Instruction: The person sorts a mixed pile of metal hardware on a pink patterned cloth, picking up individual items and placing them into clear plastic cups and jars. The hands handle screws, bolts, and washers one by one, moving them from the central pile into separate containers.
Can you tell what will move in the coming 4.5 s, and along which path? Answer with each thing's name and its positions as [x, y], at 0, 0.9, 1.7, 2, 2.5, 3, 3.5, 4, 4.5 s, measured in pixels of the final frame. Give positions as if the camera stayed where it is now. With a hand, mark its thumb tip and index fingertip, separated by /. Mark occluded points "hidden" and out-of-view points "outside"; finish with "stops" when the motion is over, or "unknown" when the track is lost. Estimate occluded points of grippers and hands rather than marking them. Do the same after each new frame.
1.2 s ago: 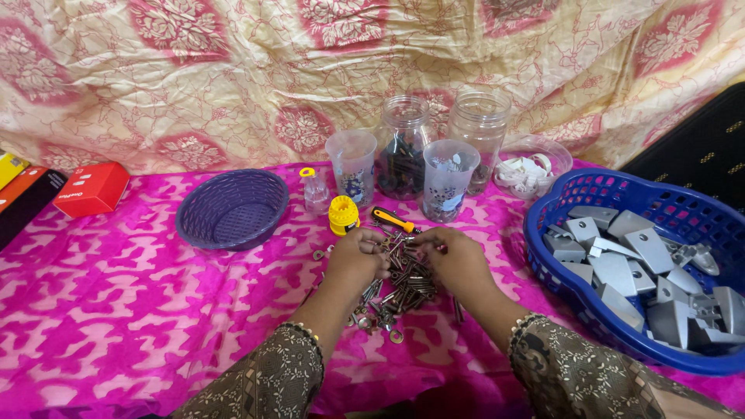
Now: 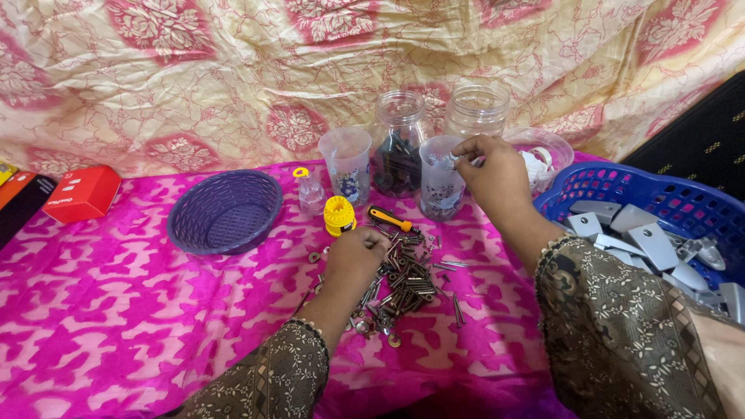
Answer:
orange and black screwdriver: [390, 219] [390, 219] [390, 219] [390, 219] [390, 219] [390, 219] [390, 219] [394, 218] [404, 199]
small metal screw: hidden hidden hidden [390, 238] [384, 235] [438, 157] hidden hidden hidden
left hand: [383, 245]/[385, 246] [396, 265]/[388, 259] [372, 248]/[371, 236] [377, 239]/[377, 234] [383, 239]/[390, 244] [374, 247]/[374, 246] [369, 244]/[372, 235] [379, 243]/[378, 214] [400, 243]/[393, 233]
right hand: [459, 162]/[459, 152] [425, 263]/[416, 254] [423, 257]/[408, 244] [400, 251]/[398, 235] [394, 249]/[394, 237] [444, 159]/[451, 151] [443, 165]/[440, 156] [421, 238]/[405, 228] [429, 230]/[409, 212]

